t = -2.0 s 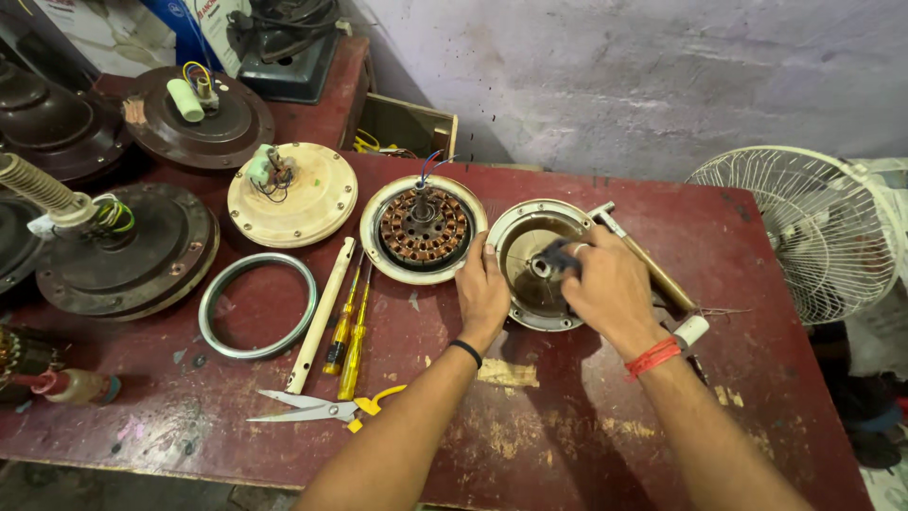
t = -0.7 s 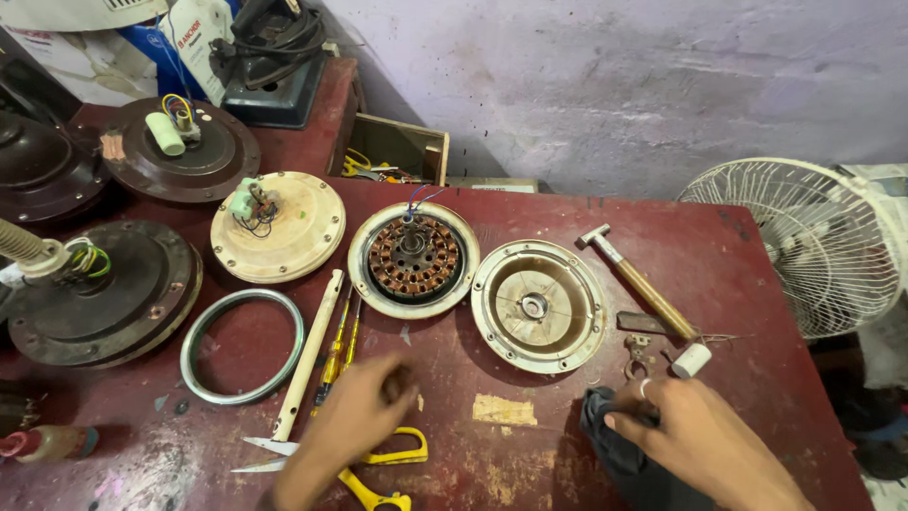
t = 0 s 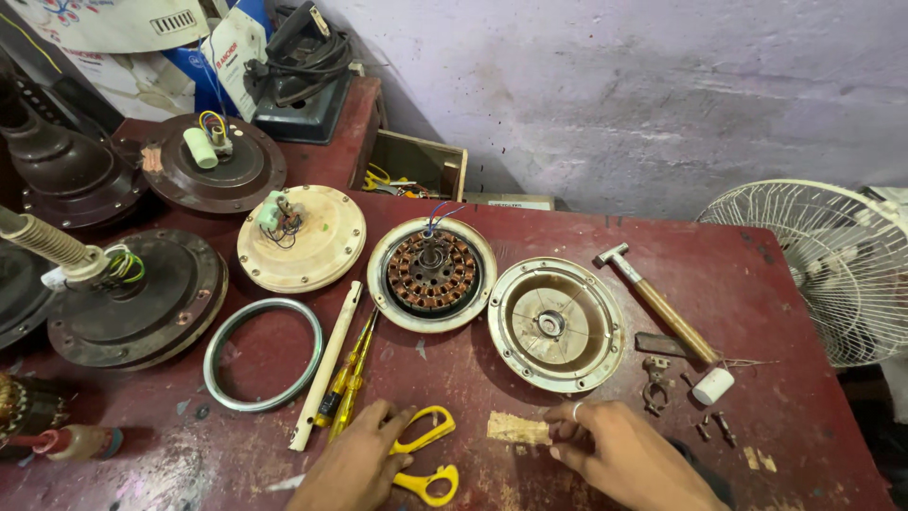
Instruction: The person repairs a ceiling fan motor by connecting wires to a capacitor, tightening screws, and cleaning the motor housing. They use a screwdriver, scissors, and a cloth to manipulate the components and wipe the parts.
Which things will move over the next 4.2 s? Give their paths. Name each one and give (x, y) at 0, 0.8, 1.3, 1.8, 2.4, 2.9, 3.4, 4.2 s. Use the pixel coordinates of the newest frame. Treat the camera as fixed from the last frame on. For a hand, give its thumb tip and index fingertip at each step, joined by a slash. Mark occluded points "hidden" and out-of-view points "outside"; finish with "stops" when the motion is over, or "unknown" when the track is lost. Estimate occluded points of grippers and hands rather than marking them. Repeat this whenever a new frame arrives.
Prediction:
round metal motor housing cover: (555, 325) (555, 325) (555, 325) (583, 262) (583, 238) (569, 239) stops
yellow-handled screwdriver: (352, 386) (357, 409) (608, 298) (679, 325) (627, 320) (660, 294) (649, 283) (654, 267)
yellow-handled scissors: (386, 466) (423, 361) stops
left hand: (409, 463)/(415, 408) (348, 429)/(327, 397) (454, 317)/(477, 337) (538, 276)/(525, 273) (526, 235)/(533, 227) (529, 225)/(533, 219) (530, 223)/(548, 224) (527, 222)/(543, 222)
right hand: (557, 449)/(547, 416) (481, 445)/(471, 394) (597, 302)/(596, 295) (634, 271)/(634, 268) (593, 284)/(597, 274) (595, 271)/(594, 271) stops

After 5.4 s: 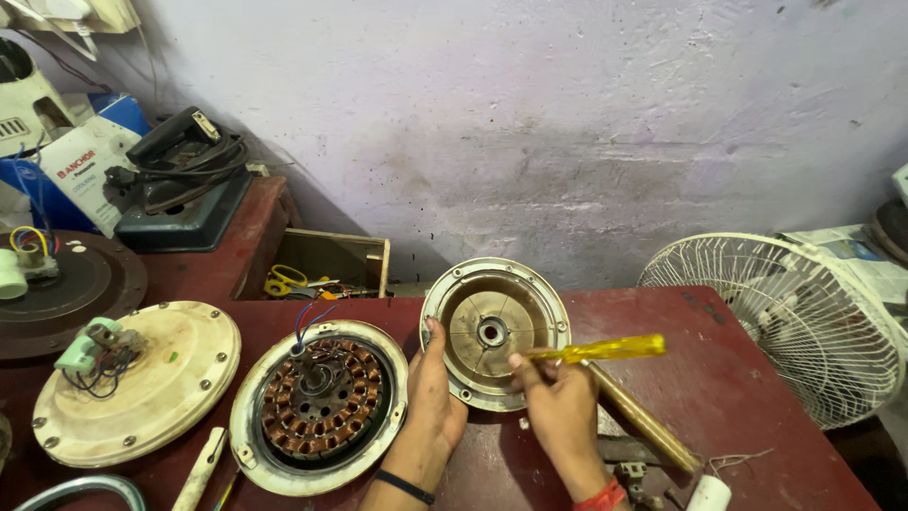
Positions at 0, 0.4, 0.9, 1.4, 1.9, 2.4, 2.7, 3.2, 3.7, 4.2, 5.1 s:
yellow-handled screwdriver: (585, 352) (588, 359) (605, 351) (608, 349) (607, 347) (601, 350) (586, 353) (592, 350) (578, 367) (560, 408) (559, 414)
left hand: (432, 323)/(449, 333) (429, 329)/(456, 326) (429, 328)/(454, 326) (429, 326)/(460, 321) (430, 324)/(457, 322) (431, 325)/(457, 324) (433, 326)/(460, 324) stops
right hand: (523, 360)/(521, 380) (518, 362)/(522, 359) (529, 361)/(535, 365) (529, 361)/(535, 372) (529, 361)/(534, 368) (524, 359)/(530, 359) (524, 360)/(529, 364) (525, 358)/(529, 363) (511, 369)/(512, 363) (493, 380)/(496, 377) (493, 382)/(497, 381)

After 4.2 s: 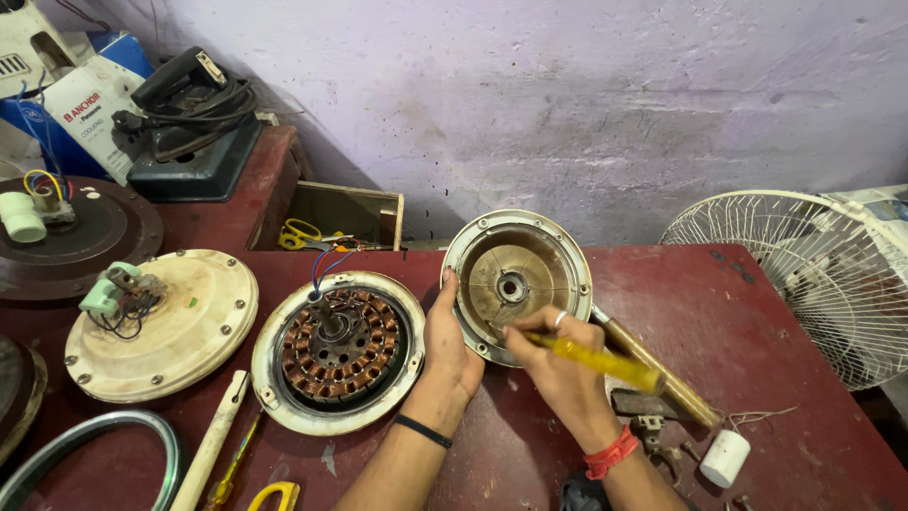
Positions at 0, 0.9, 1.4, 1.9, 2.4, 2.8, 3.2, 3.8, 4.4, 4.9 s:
yellow-handled screwdriver: (579, 353) (577, 359) (576, 375) (568, 372) (573, 363) (574, 370) (598, 349) (582, 354) (586, 318) (593, 299)
right hand: (511, 324)/(514, 322) (511, 326)/(515, 325) (512, 330)/(512, 327) (512, 329)/(509, 326) (515, 328)/(510, 320) (510, 333)/(506, 325) (516, 325)/(517, 323) (512, 323)/(515, 316) (520, 309)/(523, 312) (519, 302)/(525, 305)

